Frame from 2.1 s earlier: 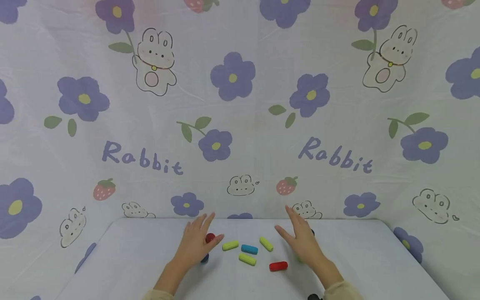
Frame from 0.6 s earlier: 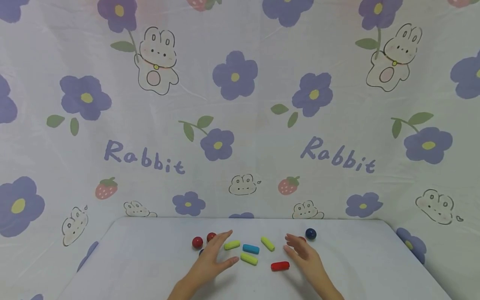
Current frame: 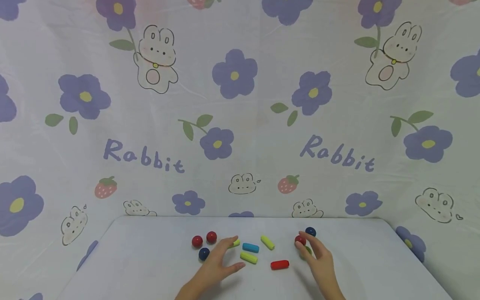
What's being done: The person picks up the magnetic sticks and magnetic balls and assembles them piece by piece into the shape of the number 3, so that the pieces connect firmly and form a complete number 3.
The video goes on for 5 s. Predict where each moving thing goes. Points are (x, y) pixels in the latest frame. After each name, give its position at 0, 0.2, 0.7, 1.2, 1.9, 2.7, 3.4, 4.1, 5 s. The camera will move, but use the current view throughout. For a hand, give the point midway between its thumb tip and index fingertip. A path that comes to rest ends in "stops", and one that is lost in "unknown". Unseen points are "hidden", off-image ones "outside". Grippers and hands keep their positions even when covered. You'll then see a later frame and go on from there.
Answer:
yellow magnetic stick: (248, 257) (248, 257) (248, 257) (248, 257) (248, 257) (250, 259) (249, 260) (247, 265) (246, 268)
left hand: (246, 240) (248, 243) (249, 244) (251, 245) (252, 246) (251, 248) (251, 249) (249, 253) (247, 255)
right hand: (297, 229) (299, 230) (302, 237) stops

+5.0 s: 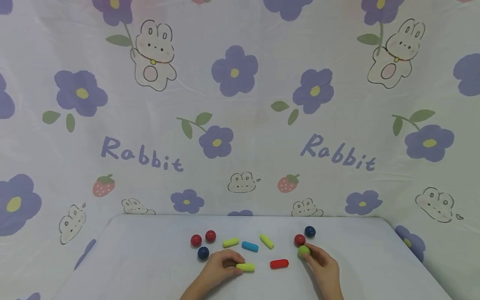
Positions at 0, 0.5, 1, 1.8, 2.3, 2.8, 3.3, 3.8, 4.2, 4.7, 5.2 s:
green magnetic ball: (304, 251) (296, 245) (278, 248) (258, 259) (259, 262) (268, 258) (271, 257) (269, 261) (267, 264) (266, 267) (263, 268)
right hand: (303, 239) (296, 234) (279, 237) (263, 246) (263, 247) (270, 244) (272, 245) (270, 247) (268, 250) (267, 252) (265, 252)

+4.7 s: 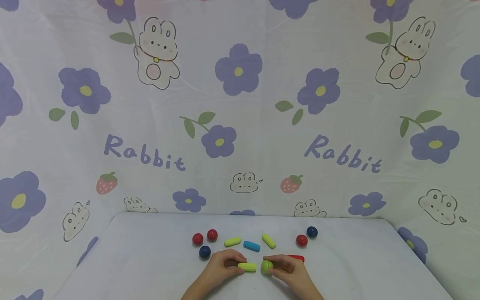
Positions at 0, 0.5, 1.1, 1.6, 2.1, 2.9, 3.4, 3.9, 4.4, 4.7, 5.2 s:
dark blue magnetic ball: (205, 252) (205, 252) (205, 252) (205, 252) (205, 252) (205, 252) (205, 252) (206, 251) (207, 251) (210, 249) (221, 251)

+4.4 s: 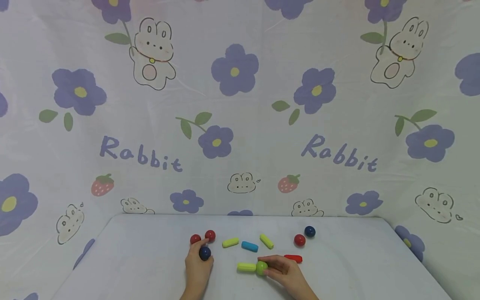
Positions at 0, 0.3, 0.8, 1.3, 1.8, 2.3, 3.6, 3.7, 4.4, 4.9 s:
dark blue magnetic ball: (205, 253) (207, 250) (218, 252) (227, 257) (229, 262) (228, 263) (230, 267) stops
left hand: (217, 239) (221, 237) (232, 239) (238, 246) (240, 251) (239, 253) (241, 256) stops

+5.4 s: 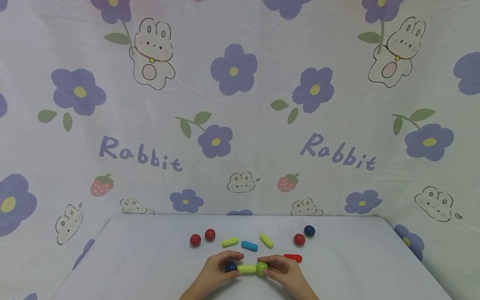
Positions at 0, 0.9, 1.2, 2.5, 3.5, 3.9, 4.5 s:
right hand: (264, 253) (264, 255) (264, 254) (272, 239) (261, 231) (256, 233) (254, 234)

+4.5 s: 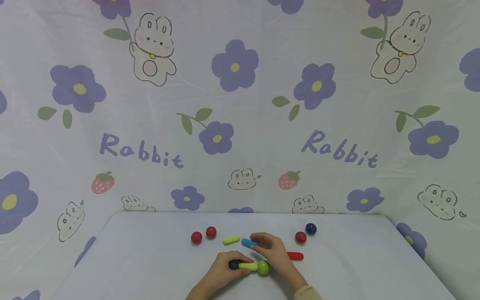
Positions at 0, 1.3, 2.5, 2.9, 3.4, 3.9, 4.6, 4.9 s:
light blue magnetic stick: (249, 243) (246, 248) (261, 247) (264, 250) stops
right hand: (255, 232) (251, 237) (264, 235) stops

